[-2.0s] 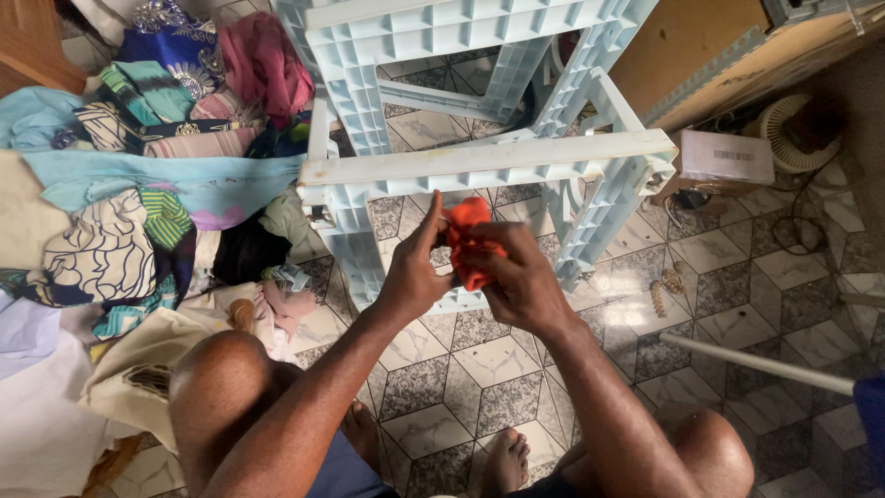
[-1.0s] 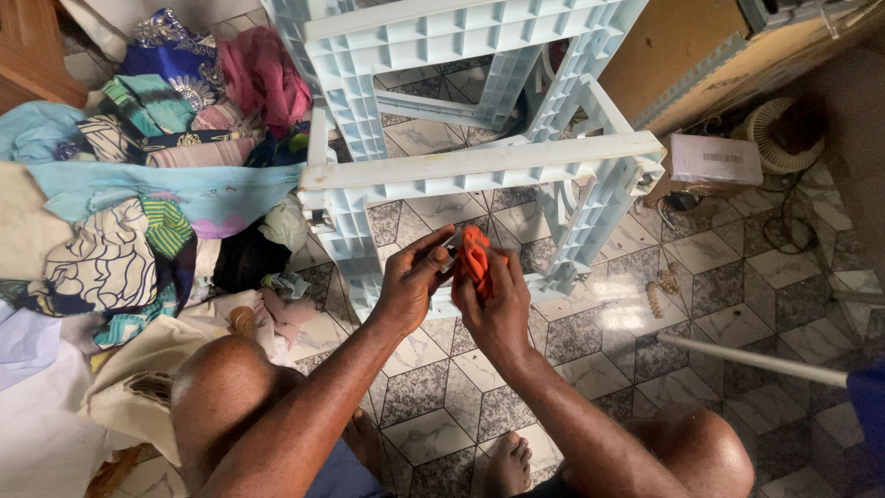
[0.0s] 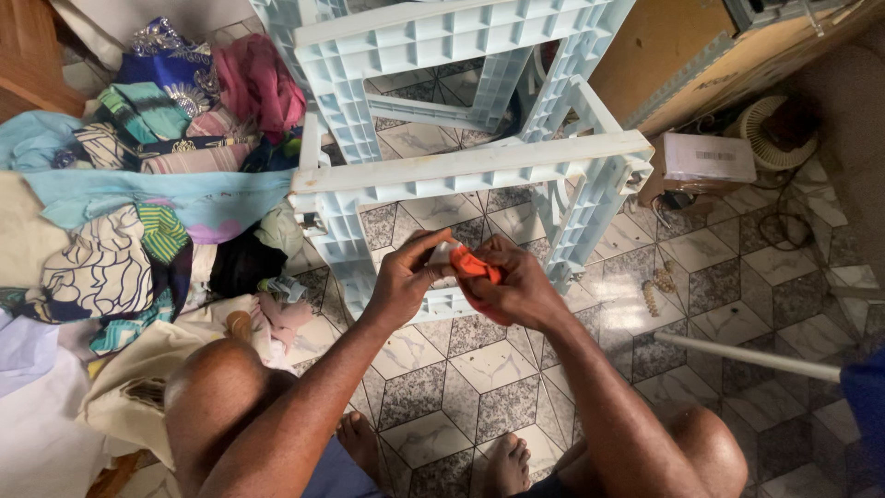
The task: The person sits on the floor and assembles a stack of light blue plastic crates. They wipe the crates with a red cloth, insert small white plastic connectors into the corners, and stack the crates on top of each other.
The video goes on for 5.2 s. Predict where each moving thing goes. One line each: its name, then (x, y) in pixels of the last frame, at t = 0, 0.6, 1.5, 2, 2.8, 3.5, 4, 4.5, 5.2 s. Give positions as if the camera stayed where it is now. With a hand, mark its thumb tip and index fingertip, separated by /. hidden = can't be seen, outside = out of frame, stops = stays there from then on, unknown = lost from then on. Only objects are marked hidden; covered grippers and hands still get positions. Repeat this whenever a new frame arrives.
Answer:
red cloth: (473, 266) (466, 278) (495, 346) stops
small white plastic connector: (441, 255) (444, 247) (405, 321) (379, 322) hidden hidden hidden hidden hidden
left hand: (453, 268)/(453, 231) (448, 262)/(448, 221) (396, 304)/(406, 328) (367, 312)/(374, 330) (307, 244)/(335, 247) (308, 229)/(328, 220) (299, 224)/(330, 216) (301, 225)/(333, 217) (304, 230)/(330, 222)
right hand: (473, 285)/(465, 266) (467, 275)/(466, 262) (410, 351)/(417, 316) (384, 332)/(390, 323) (358, 316)/(365, 308) (353, 312)/(361, 305) (354, 311)/(361, 304) (352, 312)/(362, 300) (355, 315)/(375, 291)

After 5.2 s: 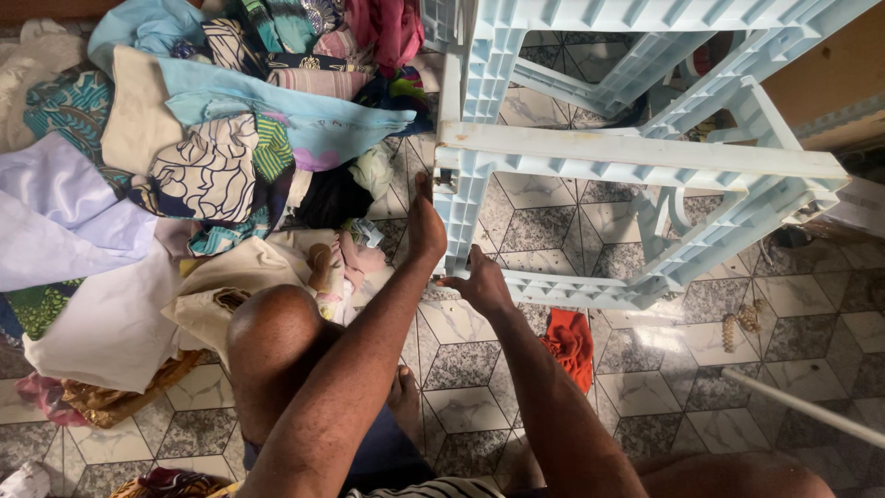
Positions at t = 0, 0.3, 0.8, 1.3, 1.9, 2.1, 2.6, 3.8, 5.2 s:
light blue plastic crate frame: (622, 183) (622, 183) (622, 183) (622, 196) (613, 217) (627, 251) (664, 316) (623, 267) (486, 211)
left hand: (417, 179)/(439, 175) (417, 182)/(442, 183) (420, 183)/(435, 175) (406, 170)/(441, 170) (425, 141)/(461, 141) (420, 173)/(453, 166) (428, 225)/(477, 241) (436, 151)/(453, 153) (336, 142)/(367, 149)
right hand: (439, 283)/(463, 262) (436, 281)/(466, 260) (433, 279)/(469, 250) (687, 283)/(664, 289) outside/(842, 251) outside outside outside/(822, 290) (718, 354)/(710, 364)

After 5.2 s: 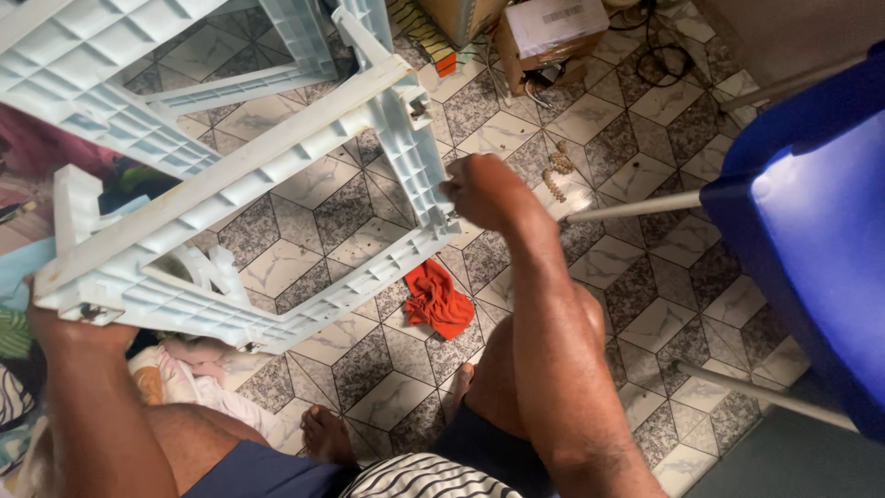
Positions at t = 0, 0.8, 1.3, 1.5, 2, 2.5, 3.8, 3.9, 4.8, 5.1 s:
red cloth: (438, 299) (438, 299) (438, 299) (438, 299) (438, 299) (438, 299) (438, 299) (438, 299) (452, 312) (451, 296)
light blue plastic crate frame: (252, 212) (258, 215) (270, 201) (268, 204) (251, 206) (252, 207) (252, 203) (249, 201) (252, 207) (256, 212)
left hand: (40, 276)/(92, 253) (281, 252)/(273, 235) (267, 210)/(212, 178) (275, 216)/(226, 188) (267, 221)/(216, 203) (258, 223)/(206, 202) (261, 210)/(204, 187) (259, 210)/(202, 184) (260, 209)/(202, 190) (267, 219)/(214, 199)
right hand: (445, 188)/(453, 198) (332, 261)/(344, 247) (463, 197)/(476, 198) (459, 198)/(474, 198) (459, 204)/(475, 210) (450, 214)/(469, 222) (424, 220)/(432, 198) (424, 219)/(432, 198) (421, 315)/(445, 285) (459, 286)/(460, 275)

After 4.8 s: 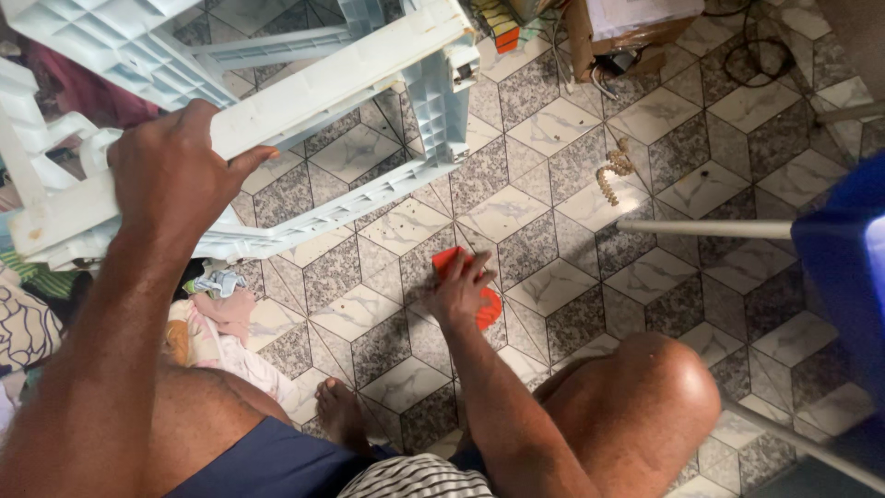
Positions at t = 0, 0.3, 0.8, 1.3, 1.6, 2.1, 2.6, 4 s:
red cloth: (467, 286) (469, 269) (499, 260) (495, 260) (491, 243) (413, 212) (436, 214) (466, 230)
light blue plastic crate frame: (265, 149) (270, 156) (279, 158) (306, 202) (282, 225) (205, 139) (261, 176) (293, 147)
left hand: (273, 153)/(213, 125) (280, 164)/(225, 137) (293, 167)/(239, 140) (293, 233)/(267, 208) (251, 249)/(225, 225) (166, 194)/(87, 183) (247, 216)/(203, 186) (275, 168)/(267, 142)
right hand: (436, 283)/(464, 255) (479, 258)/(482, 247) (519, 223)/(524, 219) (517, 221)/(520, 226) (507, 216)/(526, 213) (418, 243)/(417, 213) (432, 238)/(444, 226) (462, 161)/(480, 121)

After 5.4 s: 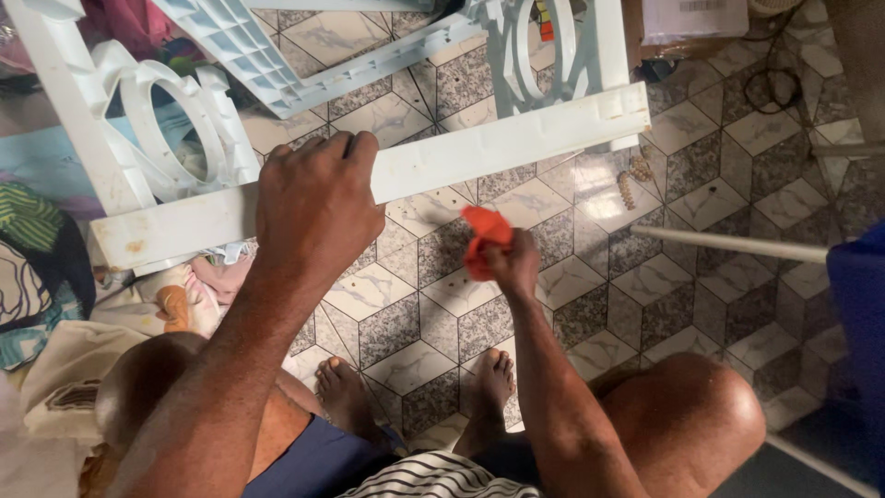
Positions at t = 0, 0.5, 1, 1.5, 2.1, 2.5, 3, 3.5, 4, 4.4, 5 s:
red cloth: (485, 241) (614, 374) (531, 298) (588, 351) (525, 253) (473, 249) (389, 259) (399, 234) (238, 282) (257, 252) (254, 218)
light blue plastic crate frame: (380, 169) (380, 171) (396, 181) (405, 178) (380, 167) (375, 175) (367, 161) (348, 147) (334, 173) (294, 169) (280, 162)
left hand: (359, 186)/(361, 162) (361, 188)/(363, 159) (387, 207)/(378, 166) (384, 206)/(376, 167) (367, 196)/(359, 158) (367, 206)/(355, 167) (345, 179)/(344, 154) (320, 162)/(314, 123) (339, 147)/(334, 165) (328, 135)/(333, 156) (309, 137)/(303, 157)
right hand: (492, 246)/(504, 237) (596, 342)/(575, 356) (520, 304)/(532, 299) (590, 345)/(589, 349) (514, 256)/(521, 258) (470, 255)/(482, 261) (376, 280)/(385, 270) (397, 230)/(389, 230) (252, 313)/(247, 296) (272, 262)/(269, 230) (318, 210)/(318, 204)

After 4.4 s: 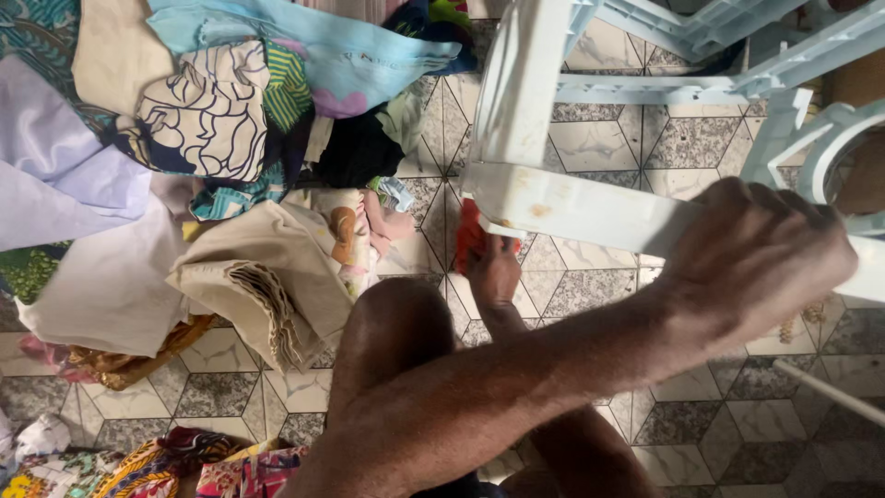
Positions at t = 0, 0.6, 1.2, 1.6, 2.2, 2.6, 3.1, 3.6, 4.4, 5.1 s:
red cloth: (474, 235) (464, 196) hidden hidden (703, 299) (710, 232) (719, 149) (755, 131) (738, 270) (726, 372)
light blue plastic crate frame: (691, 221) (710, 216) (837, 248) outside outside outside outside outside outside (881, 275)
left hand: (790, 222)/(775, 242) (798, 221)/(762, 232) (825, 241)/(814, 235) (814, 252)/(835, 236) (811, 239)/(870, 231) (831, 254)/outside (828, 188)/outside (831, 189)/outside (835, 253)/outside (827, 292)/outside
right hand: (467, 246)/(488, 218) (519, 219)/(520, 213) (542, 253)/(544, 240) (672, 248)/(669, 239) (720, 291)/(708, 285) (572, 218)/(590, 203) (685, 131)/(697, 127) (738, 120)/(743, 118) (788, 247)/(785, 245) (723, 365)/(719, 360)

